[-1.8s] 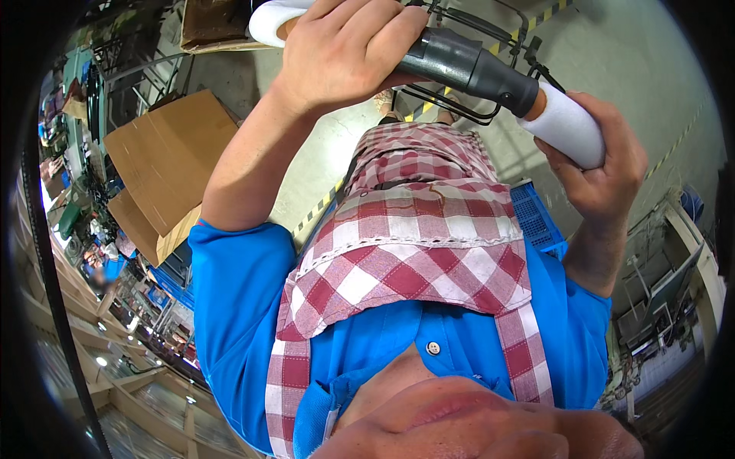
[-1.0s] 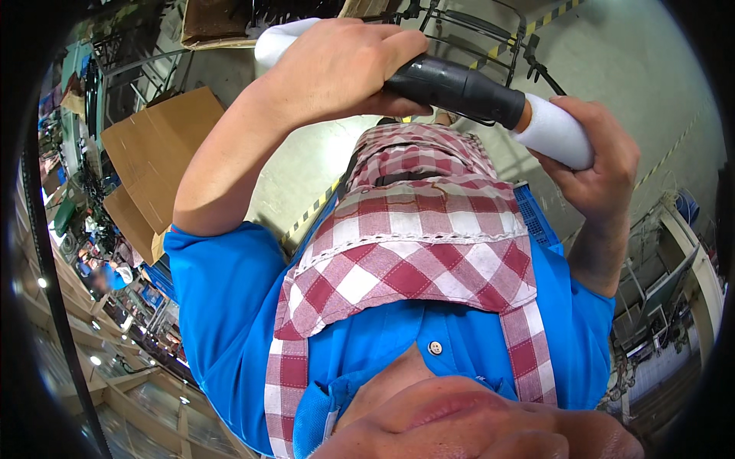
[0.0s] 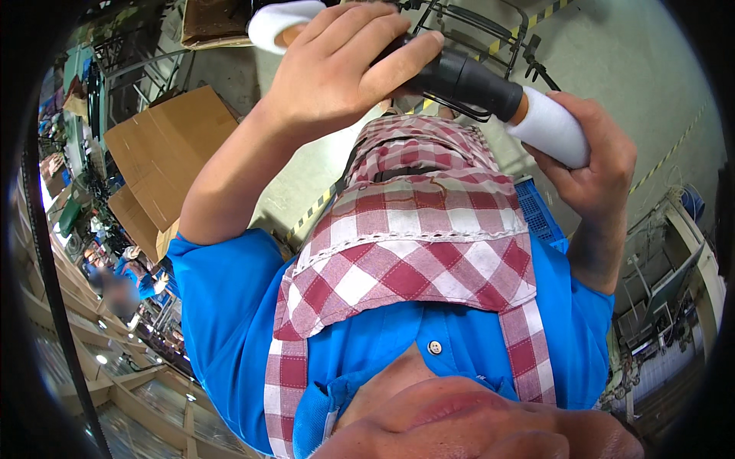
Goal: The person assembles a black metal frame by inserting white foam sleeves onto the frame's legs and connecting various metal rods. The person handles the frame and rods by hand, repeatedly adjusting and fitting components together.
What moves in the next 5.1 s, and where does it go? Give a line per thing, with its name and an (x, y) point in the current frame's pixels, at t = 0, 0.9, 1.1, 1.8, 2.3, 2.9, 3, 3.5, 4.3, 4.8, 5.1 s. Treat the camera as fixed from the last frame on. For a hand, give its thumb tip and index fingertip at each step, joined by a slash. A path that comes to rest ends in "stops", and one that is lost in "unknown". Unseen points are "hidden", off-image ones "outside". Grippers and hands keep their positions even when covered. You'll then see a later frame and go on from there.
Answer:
black metal stroller frame with white foam sleeves: (457, 71) (455, 98) (452, 95) (465, 72) (461, 66) (468, 50) (467, 43) (468, 29) (462, 32) outside outside
left hand: (404, 76)/(443, 37) (394, 182)/(401, 148) (383, 183)/(395, 149) (373, 166)/(392, 127) (379, 150)/(400, 115) (398, 102)/(417, 84) (388, 104)/(409, 86) (385, 58)/(401, 47) (355, 117)/(364, 105) (398, 143)/(408, 121) (365, 119)/(358, 99)
right hand: (532, 143)/(550, 100) (522, 191)/(526, 154) (523, 169)/(535, 145) (555, 97)/(575, 70) (519, 51)/(529, 50) (541, 67)/(551, 62) (534, 79)/(527, 78) (522, 56)/(515, 58) outside/(509, 0) unknown

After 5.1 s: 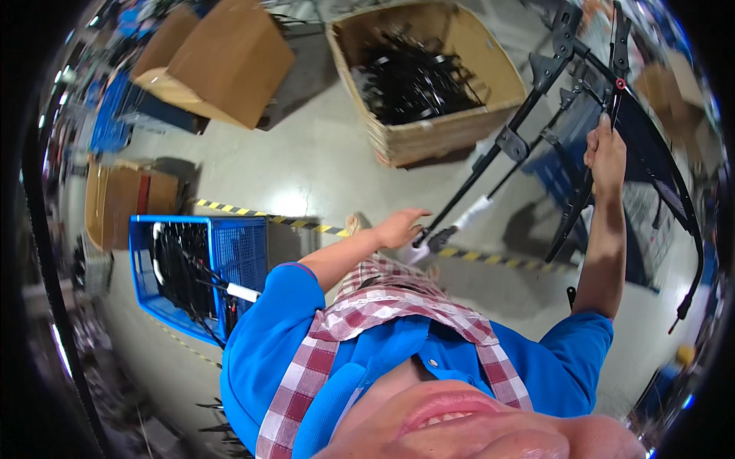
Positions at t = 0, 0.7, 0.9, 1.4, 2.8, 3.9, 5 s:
black metal stroller frame with white foam sleeves: (563, 120) outside (169, 55) (182, 30) outside (456, 56) outside
left hand: (419, 231)/(430, 214) (391, 101)/(382, 56) (382, 60)/(374, 20) (148, 21)/(129, 13) outside outside outside

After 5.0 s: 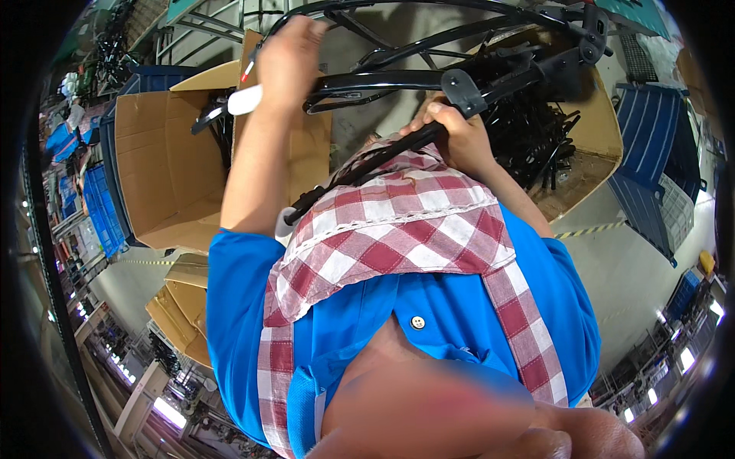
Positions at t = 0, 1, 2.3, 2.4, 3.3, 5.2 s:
black metal stroller frame with white foam sleeves: (442, 80) (433, 69) (161, 32) (150, 51) (330, 112) (329, 132)
left hand: (324, 27)/(315, 30) (405, 116)/(413, 55) (165, 110)/(139, 116) (195, 98)/(159, 97) (183, 198)/(164, 129) (269, 106)/(273, 104)
right hand: (433, 107)/(429, 114) (411, 86)/(407, 82) unknown

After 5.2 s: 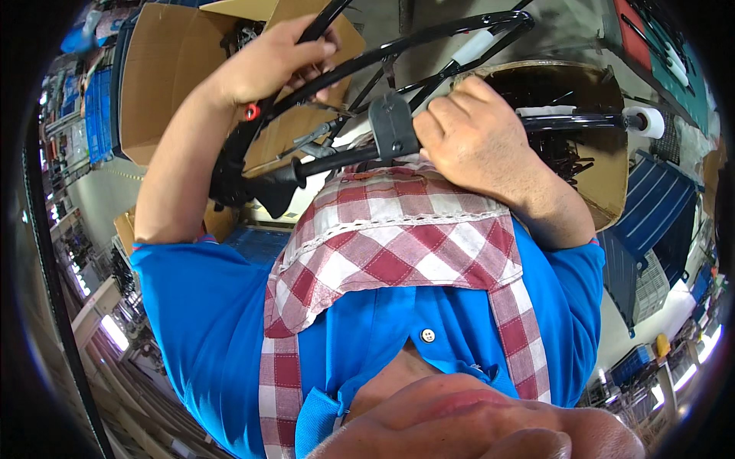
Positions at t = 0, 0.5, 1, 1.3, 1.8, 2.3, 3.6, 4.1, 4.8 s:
black metal stroller frame with white foam sleeves: (390, 103) (404, 113) (397, 118) (393, 122) (403, 124) (409, 112) (386, 109) (385, 112) (391, 109)
left hand: (334, 51)/(336, 50) (332, 86)/(334, 86) (324, 80)/(332, 78) (316, 45)/(327, 51) (299, 37)/(315, 51) (296, 24)/(299, 39) (312, 15)/(332, 34) (272, 20)/(338, 38) (291, 106)/(299, 94)
right hand: (434, 128)/(443, 129) (467, 178)/(493, 149) (470, 192)/(493, 167) (485, 197)/(504, 175) (490, 205)/(504, 186) (514, 134)/(509, 112) (529, 123)/(524, 103) (532, 130)/(524, 110) (517, 119)/(525, 96)

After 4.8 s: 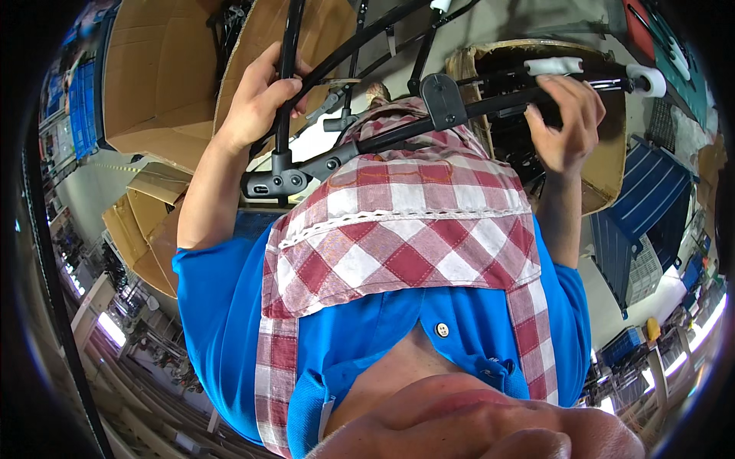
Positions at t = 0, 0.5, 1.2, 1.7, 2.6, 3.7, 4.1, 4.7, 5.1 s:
black metal stroller frame with white foam sleeves: (408, 86) (409, 69) (401, 61) (407, 71) (444, 49) outside (518, 46) (492, 59) (531, 59)
left hand: (297, 82)/(305, 69) (292, 97)/(295, 83) (230, 35)/(303, 33) (261, 40)/(322, 56) outside outside/(418, 1) (402, 81)/(438, 86) (444, 127)/(457, 123) outside
right hand: (533, 102)/(545, 81) (544, 79)/(541, 52) (576, 61)/(572, 43) (587, 88)/(589, 75) (610, 102)/(616, 71) unknown

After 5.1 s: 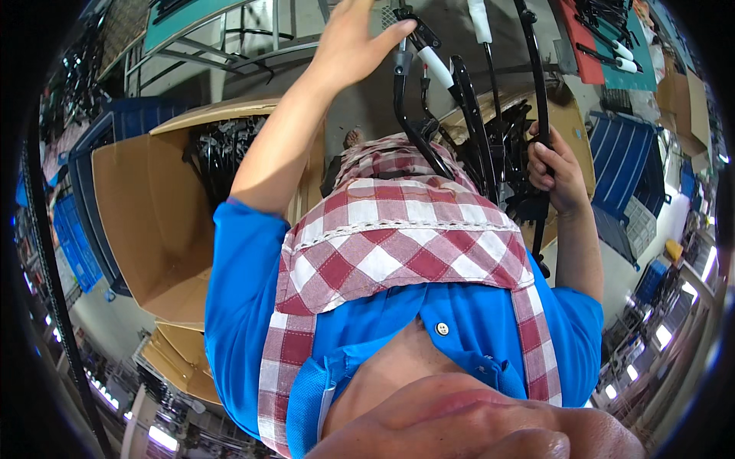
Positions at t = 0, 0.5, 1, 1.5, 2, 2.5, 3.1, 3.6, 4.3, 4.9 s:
black metal stroller frame with white foam sleeves: (473, 109) (469, 125) (467, 130) (466, 103) (466, 91) (491, 112) (475, 104) (465, 81) (456, 71) (465, 75)
left hand: (396, 16)/outside (389, 55)/(396, 38) (370, 99)/(381, 81) (436, 89)/(433, 74) (347, 29)/(349, 17) outside (404, 9)/outside (414, 53)/(406, 36) (415, 56)/(401, 36) (380, 32)/(375, 26)
right hand: (537, 136)/(527, 122) (540, 149)/(532, 137) (545, 182)/(544, 180) (529, 172)/(526, 175) (540, 149)/(536, 155) (542, 176)/(541, 187) (536, 145)/(534, 153) (528, 125)/(529, 120) (525, 121)/(517, 99) (537, 83)/(532, 69)

